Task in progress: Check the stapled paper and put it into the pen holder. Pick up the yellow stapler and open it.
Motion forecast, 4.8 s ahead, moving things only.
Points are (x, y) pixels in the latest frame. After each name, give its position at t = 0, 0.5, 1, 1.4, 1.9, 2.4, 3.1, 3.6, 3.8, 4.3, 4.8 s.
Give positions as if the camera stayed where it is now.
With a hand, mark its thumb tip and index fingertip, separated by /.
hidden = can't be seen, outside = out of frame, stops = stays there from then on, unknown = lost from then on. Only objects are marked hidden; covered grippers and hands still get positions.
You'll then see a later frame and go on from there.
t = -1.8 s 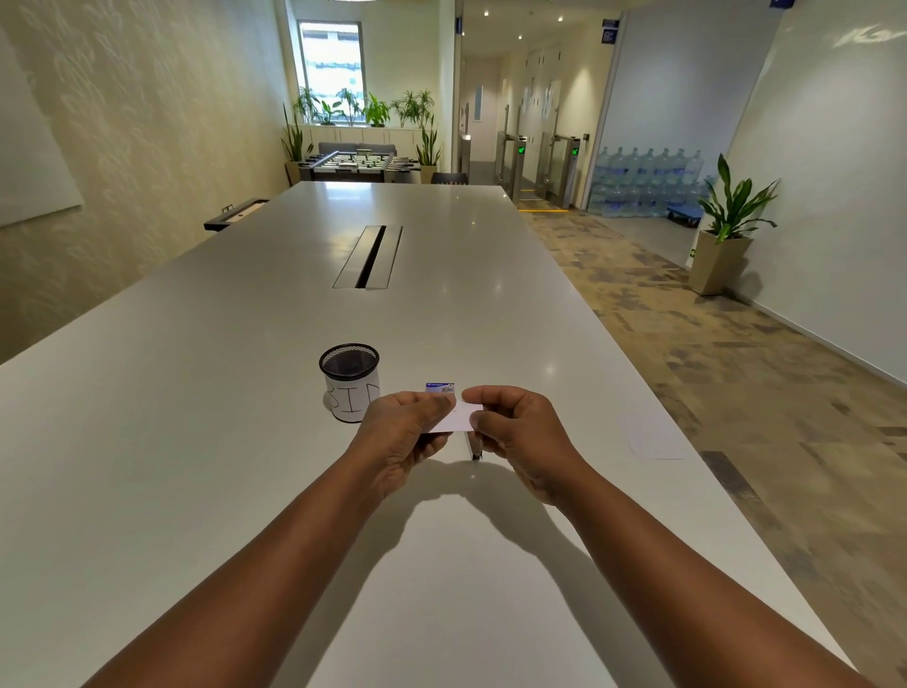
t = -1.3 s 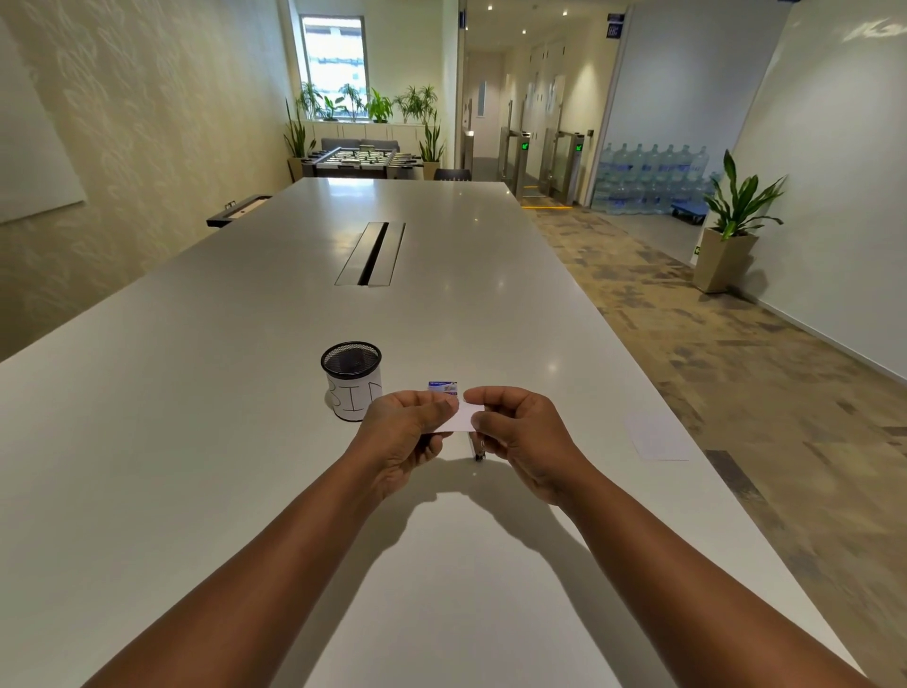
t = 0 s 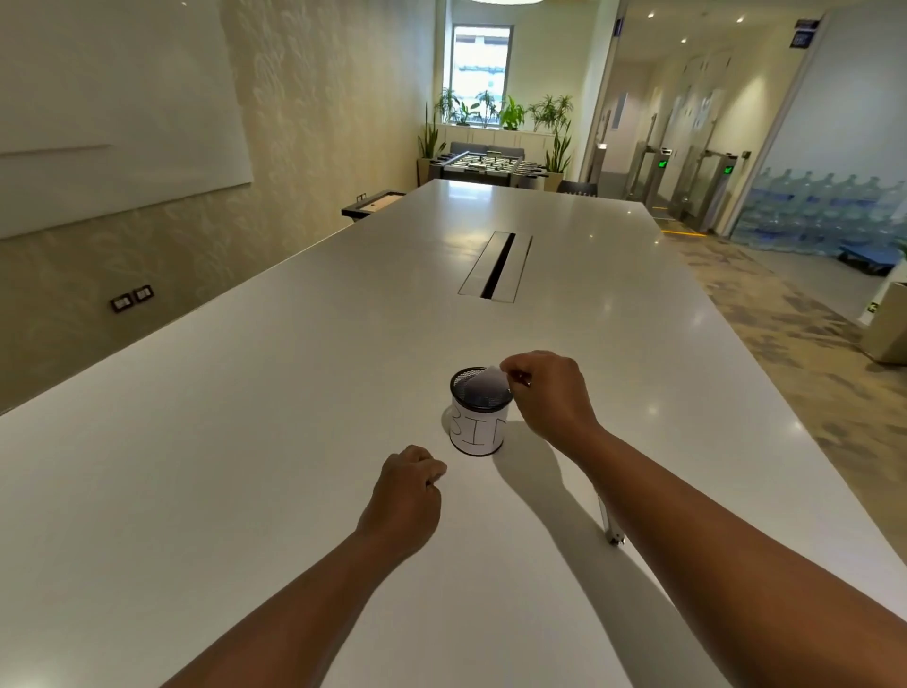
yellow stapler: (609, 521) (609, 521) (609, 521) (615, 510) (609, 505) (586, 498) (592, 517) (590, 528) (586, 537) (593, 571) (590, 567)
left hand: (420, 483)/(441, 473) (421, 486)/(442, 479) (482, 510)/(511, 499) (586, 517)/(585, 482) (583, 512)/(601, 479) (588, 486)/(584, 497) (563, 468)/(572, 494) (553, 460)/(567, 465) (556, 466)/(567, 469) (562, 492)/(578, 495) (568, 494)/(582, 494)
right hand: (520, 376)/(501, 373) (539, 403)/(526, 392) (624, 495)/(619, 493) (607, 539)/(626, 547) (620, 524)/(610, 517) (593, 501)/(586, 520) (616, 501)/(612, 519) (609, 547)/(617, 548) (609, 563)/(606, 552) (585, 560)/(590, 496) (576, 563)/(581, 498)

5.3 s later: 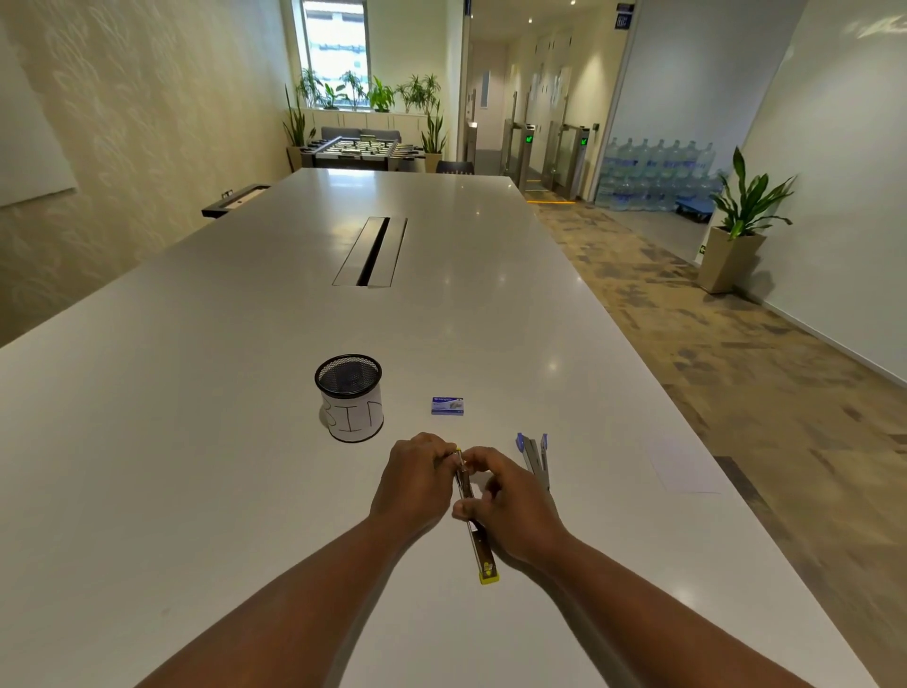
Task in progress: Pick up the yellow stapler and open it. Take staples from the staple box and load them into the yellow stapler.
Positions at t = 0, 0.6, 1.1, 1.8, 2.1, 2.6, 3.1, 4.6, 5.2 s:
left hand: (454, 454)/(460, 451) (455, 454)/(461, 456) (439, 431)/(441, 413) (455, 412)/(454, 398) stops
right hand: (455, 509)/(459, 466) (459, 500)/(468, 491) (481, 444)/(477, 432) (466, 418)/(471, 387) (457, 409)/(458, 402) (476, 408)/(468, 400) (468, 406)/(472, 413) (469, 409)/(464, 414) (456, 422)/(464, 434)

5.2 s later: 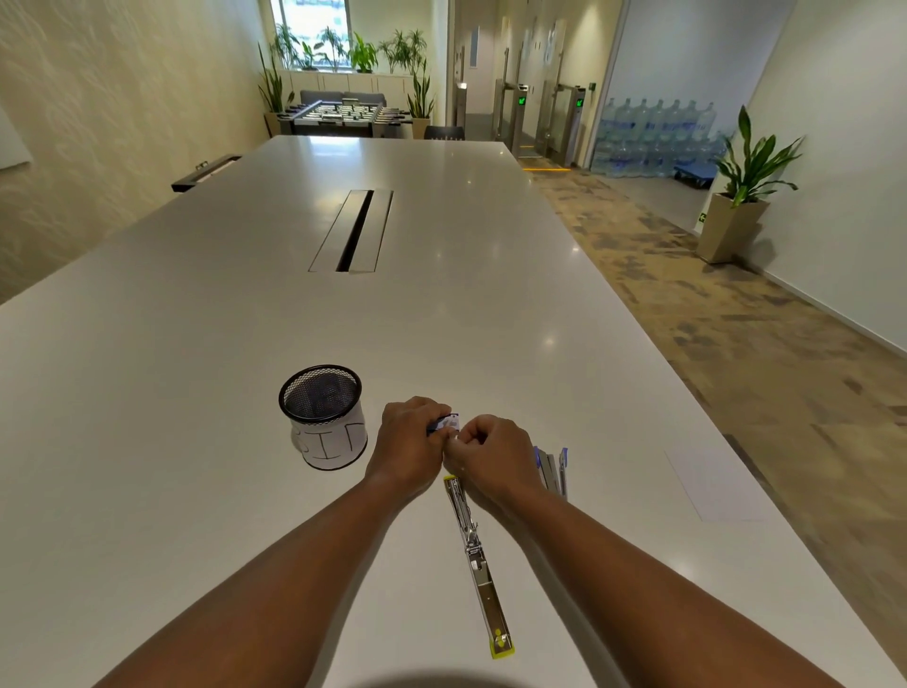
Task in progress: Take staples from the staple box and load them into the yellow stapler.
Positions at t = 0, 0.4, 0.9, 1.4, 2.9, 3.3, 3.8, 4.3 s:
strip of staples: (451, 445) (454, 449) (450, 473) hidden hidden hidden hidden hidden
left hand: (451, 429)/(455, 413) (438, 427)/(451, 416) (443, 474)/(452, 486) (452, 488)/(452, 503) (454, 487)/(451, 479) (447, 484)/(449, 482) (448, 485)/(449, 484) (445, 488)/(455, 491)
right hand: (453, 443)/(462, 456) (461, 455)/(463, 469) (486, 484)/(473, 483) (464, 557)/(476, 520) (465, 553)/(481, 519) (469, 549)/(479, 536) (468, 546)/(462, 527) (459, 560)/(467, 500)

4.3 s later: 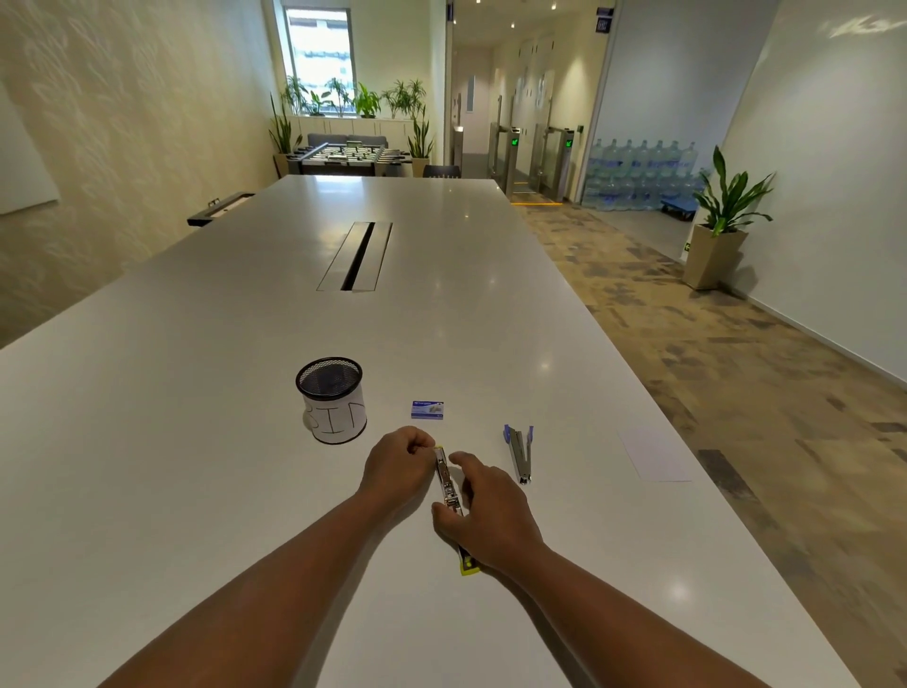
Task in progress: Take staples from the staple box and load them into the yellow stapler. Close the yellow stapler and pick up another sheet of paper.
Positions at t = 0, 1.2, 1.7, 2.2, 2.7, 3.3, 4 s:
yellow stapler: (453, 505) (441, 471) (453, 471) (445, 489) stops
left hand: (430, 453)/(437, 455) (413, 433)/(403, 423) (436, 443)/(436, 447) (434, 452)/(436, 468) (441, 437)/(443, 476) (444, 442)/(436, 481) (436, 444)/(432, 479)
right hand: (438, 501)/(447, 458) (470, 504)/(465, 484) (450, 481)/(443, 471) (435, 501)/(447, 501) (437, 495)/(449, 495) (438, 496)/(446, 496) (435, 494)/(452, 501)

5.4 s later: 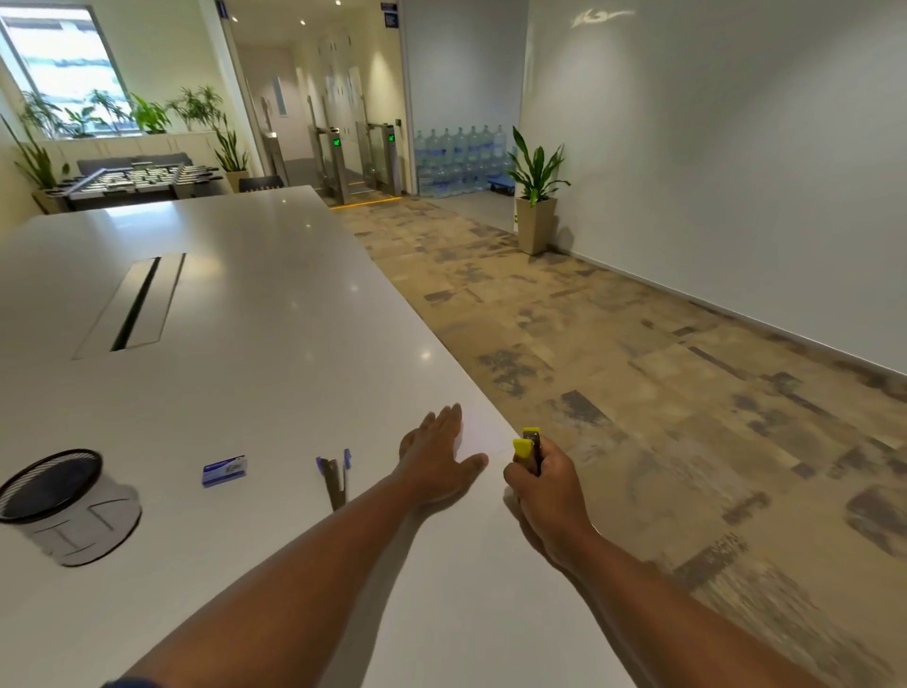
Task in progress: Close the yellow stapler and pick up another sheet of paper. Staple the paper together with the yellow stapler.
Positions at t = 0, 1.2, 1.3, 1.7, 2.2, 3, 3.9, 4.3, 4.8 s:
yellow stapler: (529, 454) (239, 473) (239, 466) (263, 465) (230, 454) (222, 469) (226, 468) (234, 467) (257, 435)
pale pink paper sheet: (479, 433) (132, 545) (134, 541) (141, 502) (106, 521) (112, 565) (113, 571) (117, 575) (162, 527)
left hand: (484, 452)/(454, 404) (158, 495)/(197, 505) (124, 483)/(183, 505) (154, 527)/(157, 498) (147, 485)/(137, 498) (159, 495)/(141, 487) (156, 507)/(156, 495) (157, 510)/(132, 512) (156, 561)/(130, 560)
right hand: (513, 477)/(528, 470) (211, 507)/(195, 488) (204, 493)/(208, 481) (212, 482)/(212, 459) (173, 481)/(185, 483) (176, 499)/(185, 501) (180, 483)/(195, 498) (193, 480)/(211, 495) (219, 447)/(234, 462)

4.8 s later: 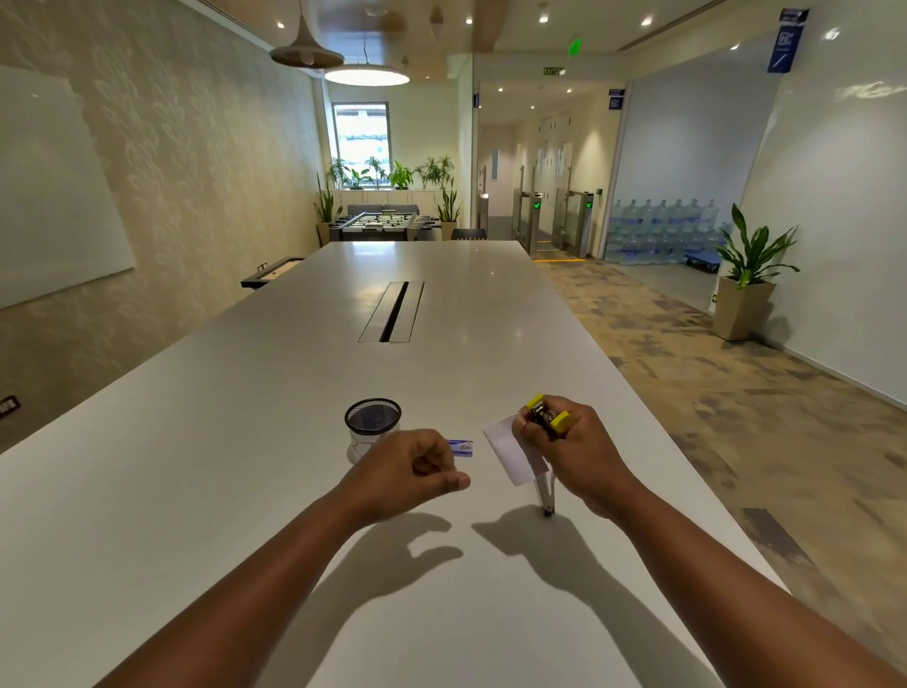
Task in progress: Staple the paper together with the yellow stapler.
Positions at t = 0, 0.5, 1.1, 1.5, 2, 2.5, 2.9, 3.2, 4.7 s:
yellow stapler: (546, 418) (540, 432) (543, 425) (531, 426) (539, 431) (549, 432) (556, 437) (562, 450) (506, 457)
pale pink paper sheet: (514, 450) (507, 460) (501, 446) (490, 452) (492, 456) (498, 452) (507, 453) (501, 449) (501, 423)
left hand: (465, 479)/(448, 474) (485, 449)/(480, 440) (488, 424)/(489, 426) (473, 417)/(474, 430) (476, 424)/(474, 457) (484, 450)/(479, 480) (492, 462)/(489, 484) (466, 447)/(475, 465) (491, 438)/(489, 418)
right hand: (520, 418)/(525, 432) (510, 432)/(512, 441) (509, 420)/(509, 429) (501, 424)/(501, 435) (504, 429)/(508, 441) (513, 428)/(515, 442) (522, 429)/(519, 436) (527, 444)/(530, 450) (493, 425)/(488, 425)

